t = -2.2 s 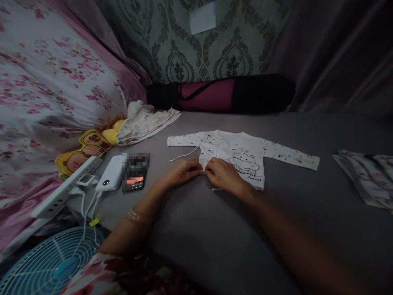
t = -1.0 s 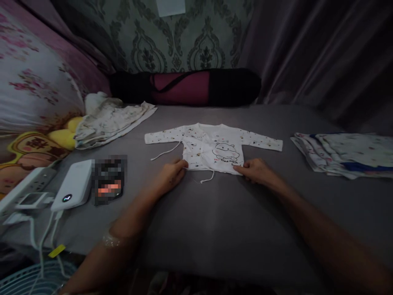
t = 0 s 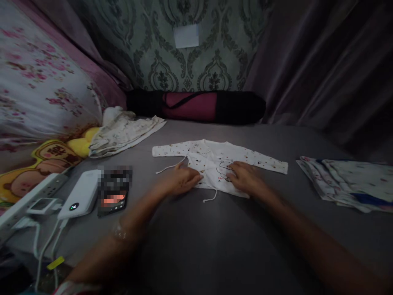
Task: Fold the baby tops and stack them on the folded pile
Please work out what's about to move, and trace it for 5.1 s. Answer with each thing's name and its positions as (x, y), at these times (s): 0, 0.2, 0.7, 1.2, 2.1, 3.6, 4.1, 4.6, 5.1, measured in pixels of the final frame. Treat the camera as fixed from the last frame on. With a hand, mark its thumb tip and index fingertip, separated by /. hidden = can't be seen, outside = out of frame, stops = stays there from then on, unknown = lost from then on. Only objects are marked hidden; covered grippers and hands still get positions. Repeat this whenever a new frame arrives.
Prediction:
left hand: (201, 175)/(203, 177) (201, 144)/(206, 144) (206, 149)/(207, 148) (211, 153)/(210, 154) (209, 148)/(210, 155) (208, 174)/(205, 166) (196, 167)/(195, 168) (213, 169)/(219, 162) (205, 176)/(210, 171)
right hand: (228, 171)/(227, 165) (215, 152)/(217, 155) (211, 155)/(212, 159) (214, 150)/(216, 154) (212, 157)/(208, 156) (223, 176)/(227, 164) (222, 176)/(225, 163) (212, 185)/(211, 171) (226, 174)/(225, 164)

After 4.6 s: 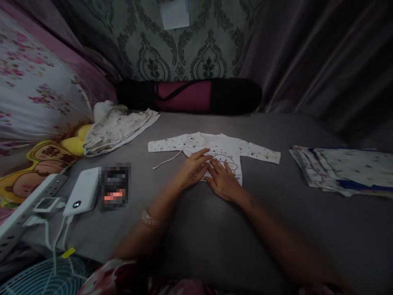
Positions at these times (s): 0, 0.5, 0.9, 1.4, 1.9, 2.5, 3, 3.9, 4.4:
left hand: (206, 164)/(212, 157) (200, 171)/(205, 165) (185, 168)/(182, 164) (178, 175)/(182, 177) (185, 165)/(181, 169) (181, 164)/(177, 171) (195, 143)/(194, 136) (209, 145)/(206, 144) (205, 144)/(205, 141)
right hand: (207, 178)/(206, 165) (220, 168)/(219, 158) (210, 174)/(205, 169) (206, 178)/(201, 175) (191, 160)/(187, 156) (182, 164)/(179, 154) (216, 143)/(220, 135) (213, 149)/(215, 141) (209, 148)/(210, 141)

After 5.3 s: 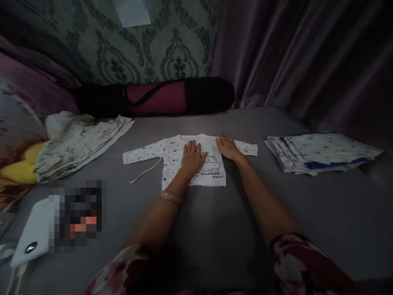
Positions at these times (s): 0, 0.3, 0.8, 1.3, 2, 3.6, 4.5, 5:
left hand: (206, 153)/(200, 144) (218, 163)/(215, 162) (217, 150)/(217, 151) (222, 145)/(218, 139) (224, 149)/(219, 138) (226, 147)/(219, 138) (218, 151)/(216, 142) (195, 132)/(196, 139)
right hand: (217, 140)/(218, 136) (246, 146)/(244, 144) (254, 147)/(255, 147) (252, 140)/(250, 141) (232, 142)/(230, 137) (235, 125)/(233, 124) (218, 125)/(219, 126) (199, 132)/(199, 134)

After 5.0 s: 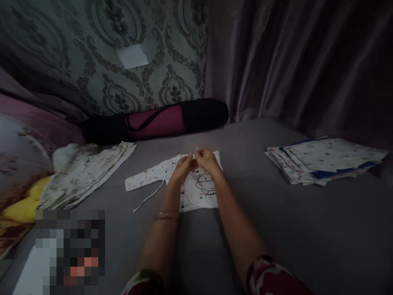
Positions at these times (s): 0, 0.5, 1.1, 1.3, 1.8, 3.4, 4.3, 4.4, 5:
right hand: (198, 152)/(198, 153) (213, 150)/(209, 149) (195, 165)/(195, 157) (194, 165)/(198, 157) (205, 162)/(212, 154) (176, 172)/(184, 159) (161, 177)/(161, 179) (172, 166)/(172, 167) (165, 172)/(166, 163)

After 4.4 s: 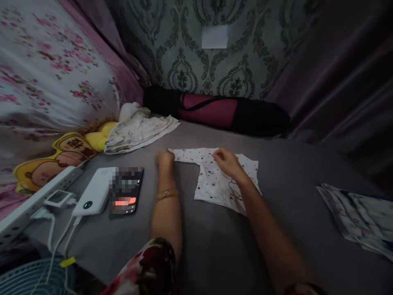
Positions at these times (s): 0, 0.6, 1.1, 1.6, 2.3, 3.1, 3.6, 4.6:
left hand: (169, 156)/(169, 154) (175, 136)/(174, 139) (195, 130)/(191, 134) (221, 136)/(217, 140) (205, 159)/(211, 149) (213, 154)/(215, 144) (223, 154)/(219, 151) (218, 162)/(214, 153)
right hand: (215, 157)/(212, 158) (202, 159)/(203, 151) (197, 161)/(201, 151) (229, 152)/(224, 152) (240, 157)/(237, 152) (244, 160)/(241, 155) (216, 169)/(219, 155) (229, 163)/(231, 154)

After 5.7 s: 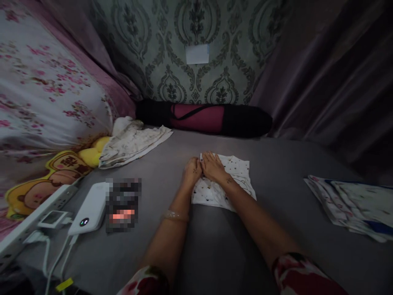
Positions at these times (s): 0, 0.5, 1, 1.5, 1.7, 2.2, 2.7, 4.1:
left hand: (198, 160)/(200, 160) (196, 158)/(197, 154) (209, 171)/(208, 163) (211, 173)/(207, 163) (212, 172)/(208, 162) (215, 191)/(215, 179) (210, 196)/(218, 189) (196, 196)/(196, 195)
right hand: (202, 162)/(203, 154) (203, 159)/(204, 153) (222, 168)/(223, 160) (232, 169)/(236, 161) (232, 170)/(234, 161) (224, 196)/(220, 181) (227, 229)/(221, 206) (257, 209)/(251, 203)

